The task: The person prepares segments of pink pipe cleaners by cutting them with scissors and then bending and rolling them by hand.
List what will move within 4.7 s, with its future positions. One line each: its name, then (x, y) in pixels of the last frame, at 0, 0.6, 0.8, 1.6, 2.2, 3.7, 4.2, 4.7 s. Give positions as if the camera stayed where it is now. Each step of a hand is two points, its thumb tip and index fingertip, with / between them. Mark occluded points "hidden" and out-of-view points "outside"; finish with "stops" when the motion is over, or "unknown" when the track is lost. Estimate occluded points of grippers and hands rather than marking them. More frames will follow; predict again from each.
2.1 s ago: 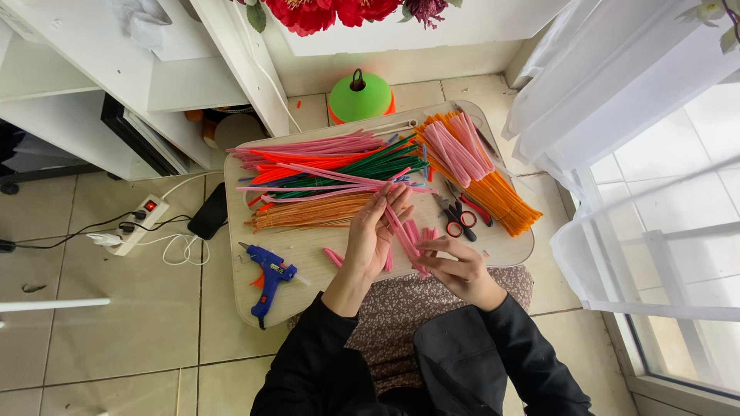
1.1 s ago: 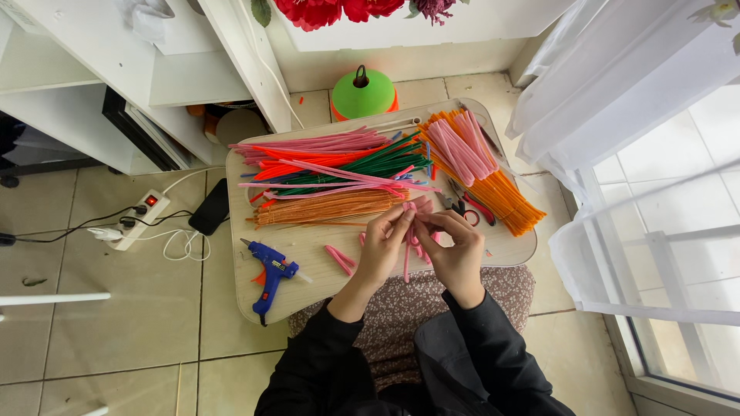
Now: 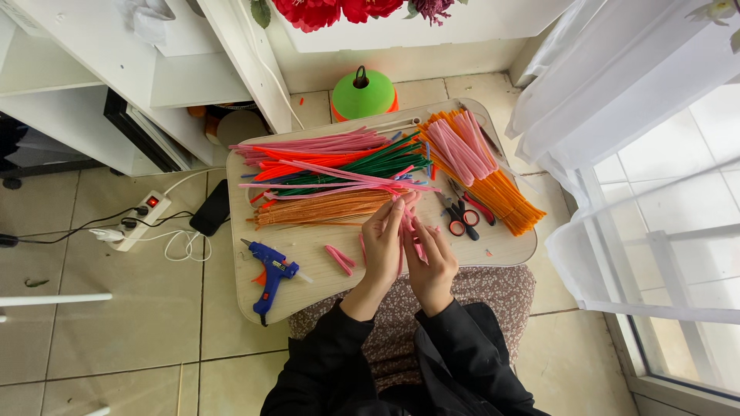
pink pipe cleaner segment: (412, 223) (409, 223) (409, 226) (364, 247) (328, 254) hidden hidden hidden
pink pipe cleaner segment: (401, 244) (402, 245) (401, 246) (363, 256) (305, 291) (386, 247) (384, 242) (379, 250)
left hand: (403, 200)/(416, 192) (399, 201)/(411, 193) (398, 203)/(410, 197) (352, 232)/(361, 220) (276, 270)/(284, 254) (380, 231)/(392, 218) (374, 229)/(385, 215) (369, 241)/(376, 226)
right hand: (407, 232)/(412, 221) (406, 231)/(408, 226) (404, 232)/(409, 225) (369, 254)/(367, 250) (330, 287)/(324, 273) (373, 264)/(386, 239) (374, 264)/(384, 244) (376, 270)/(383, 254)

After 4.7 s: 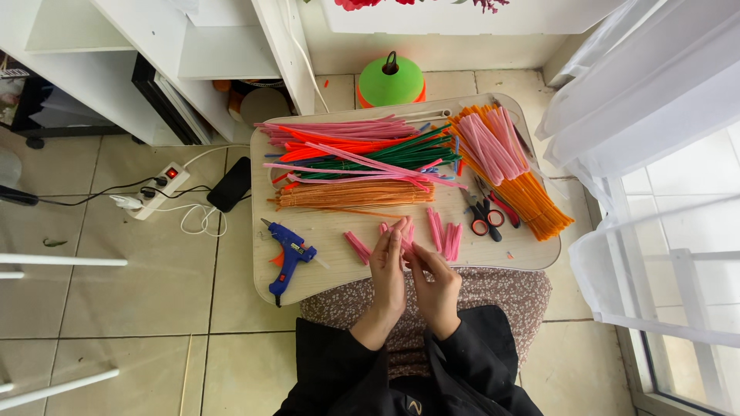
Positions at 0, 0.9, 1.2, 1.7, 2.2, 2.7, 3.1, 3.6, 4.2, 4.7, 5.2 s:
pink pipe cleaner segment: (405, 244) (411, 257) (414, 267) (446, 244) (458, 242) (346, 235) (335, 237) stops
long pink pipe cleaner: (385, 168) (385, 168) (385, 168) (385, 168) (385, 168) (385, 168) (385, 168) (385, 168) (376, 164) (375, 152) (418, 259)
left hand: (396, 234)/(404, 219) (403, 248)/(410, 237) (406, 272)/(408, 264) (364, 250)/(350, 244) (366, 246)/(359, 242) (335, 259)/(333, 248) (344, 252)/(346, 243) (360, 253)/(354, 239) (345, 256)/(342, 241) (369, 223)/(349, 189) (343, 231)/(368, 210)
right hand: (400, 264)/(409, 248) (411, 264)/(413, 256) (420, 273)/(419, 266) (455, 256)/(452, 248) (465, 252)/(464, 247) (348, 249)/(350, 245) (367, 240)/(367, 236) (366, 241)/(373, 236) (382, 168)/(384, 162) (394, 159)/(387, 156) (466, 270)/(462, 261)

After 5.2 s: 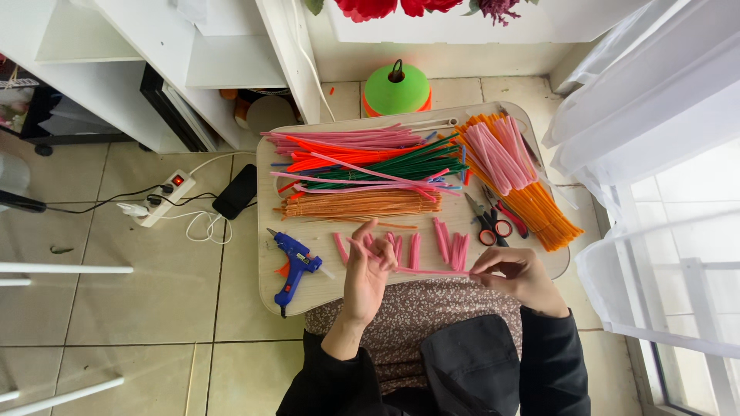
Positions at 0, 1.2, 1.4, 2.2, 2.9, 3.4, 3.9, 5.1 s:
scissors with black and red handles: (489, 224) (489, 224) (489, 224) (493, 226) (506, 220) (517, 227) (517, 227) (484, 269)
long pink pipe cleaner: (425, 272) (433, 298) (435, 299) (429, 279) (436, 253) (446, 244) (447, 257) (447, 234)
left hand: (350, 243)/(375, 222) (440, 241)/(461, 238) (443, 241)/(465, 239) (436, 216)/(453, 222) (442, 191)/(462, 199) (453, 210)/(474, 221) (454, 215)/(469, 223) (461, 199)/(482, 219)
right hand: (475, 283)/(471, 274) (439, 264)/(440, 257) (440, 263)/(440, 256) (487, 240)/(516, 230) (500, 229)/(515, 214) (446, 246)/(446, 246) (453, 277)/(451, 294) (471, 283)/(465, 283)

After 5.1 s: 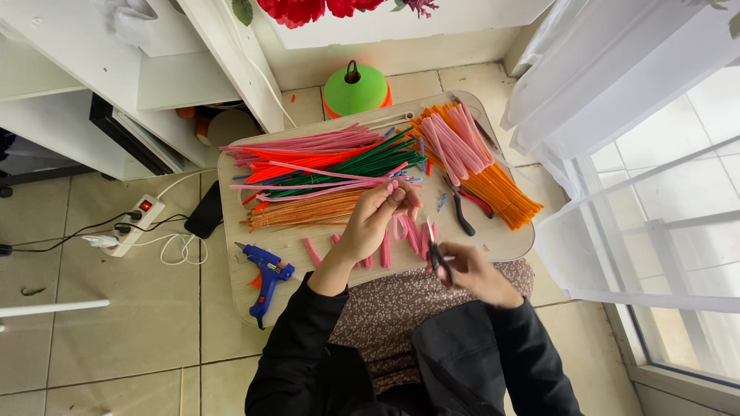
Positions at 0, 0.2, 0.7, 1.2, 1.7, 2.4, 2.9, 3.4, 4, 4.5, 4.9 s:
scissors with black and red handles: (436, 253) (416, 272) (424, 252) (469, 215) stops
long pink pipe cleaner: (404, 224) (402, 228) (447, 294) (397, 253) (398, 255) (399, 266) (413, 244) (401, 253) stops
pink pipe cleaner segment: hidden hidden hidden (399, 254) (401, 257) (400, 269) (396, 269) (399, 277) (394, 292) (394, 284) (392, 279)
left hand: (400, 188)/(423, 204) (406, 191)/(427, 212) (458, 296)/(458, 311) (380, 219)/(397, 216) (376, 219)/(385, 206) (392, 233)/(399, 214) (397, 228)/(412, 212) (404, 231)/(422, 222) (403, 236)/(423, 225) (401, 241)/(422, 219) (394, 233)/(421, 226)
right hand: (427, 268)/(425, 270) (411, 291)/(415, 289) (414, 271)/(419, 277) (477, 234)/(487, 227) (429, 257)/(418, 240) (401, 291)/(394, 287) (409, 244)/(414, 242) (406, 250)/(405, 246) (396, 255)/(395, 252) (404, 257)/(401, 249) (398, 254)/(400, 246)

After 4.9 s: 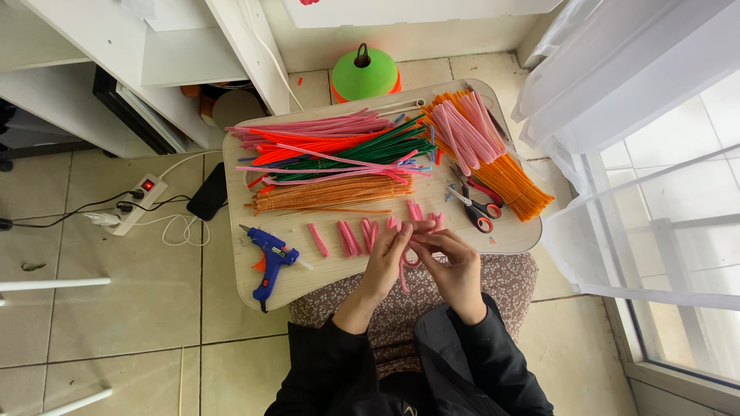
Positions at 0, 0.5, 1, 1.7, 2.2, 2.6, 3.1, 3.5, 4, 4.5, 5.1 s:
long pink pipe cleaner: (412, 248) (403, 239) (396, 240) (388, 245) (385, 248) (384, 248) (384, 252) (352, 236) (323, 240) stops
pink pipe cleaner segment: (402, 270) hidden hidden hidden hidden hidden hidden (303, 294) (336, 295) (394, 270) (394, 265)
left hand: (407, 225)/(434, 219) (397, 222)/(417, 211) (385, 223)/(406, 211) (366, 228)/(382, 214) (361, 234)/(375, 217) (360, 233)/(374, 216) (361, 235)/(375, 215) (265, 271)/(275, 257) (308, 268)/(311, 250) (384, 258)/(393, 241) (394, 249)/(409, 241)
right hand: (409, 246)/(412, 237) (398, 258)/(405, 236) (394, 256)/(398, 238) (393, 255)/(391, 242) (394, 256)/(390, 246) (388, 258)/(386, 247) (387, 261)/(387, 254) (357, 249)/(361, 244) (347, 292)/(338, 278) (401, 260)/(402, 258) (397, 265)/(398, 260)

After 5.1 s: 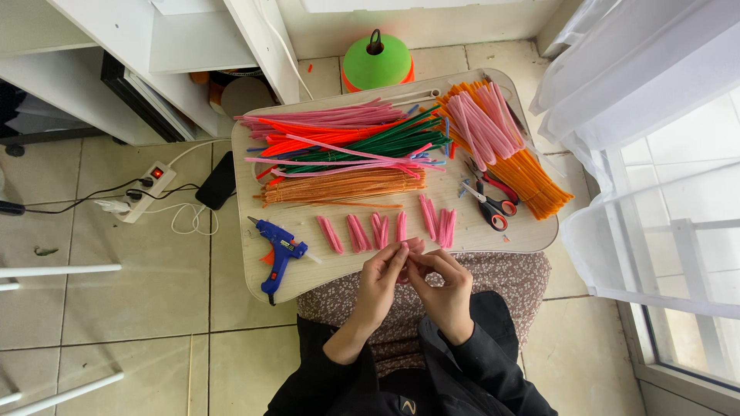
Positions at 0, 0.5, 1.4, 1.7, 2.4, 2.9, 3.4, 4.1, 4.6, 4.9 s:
pink pipe cleaner segment: (406, 263) (408, 265) (414, 260) (411, 257) (403, 253) (397, 250) (400, 249) (338, 261) (329, 235) hidden
left hand: (406, 247)/(421, 239) (406, 243)/(422, 238) (408, 239)/(423, 238) (405, 240)/(420, 237) (397, 237)/(408, 225) (386, 242)/(398, 231) (388, 239)/(402, 227) (330, 254)/(327, 245) (332, 229)/(314, 212) (346, 222)/(333, 208)
right hand: (408, 263)/(410, 258) (412, 261)/(411, 260) (417, 258)/(409, 262) (418, 265)/(409, 264) (401, 268)/(404, 256) (402, 265)/(405, 258) (405, 267)/(408, 261) (357, 279)/(355, 276) (393, 251)/(392, 249) (415, 245)/(414, 244)

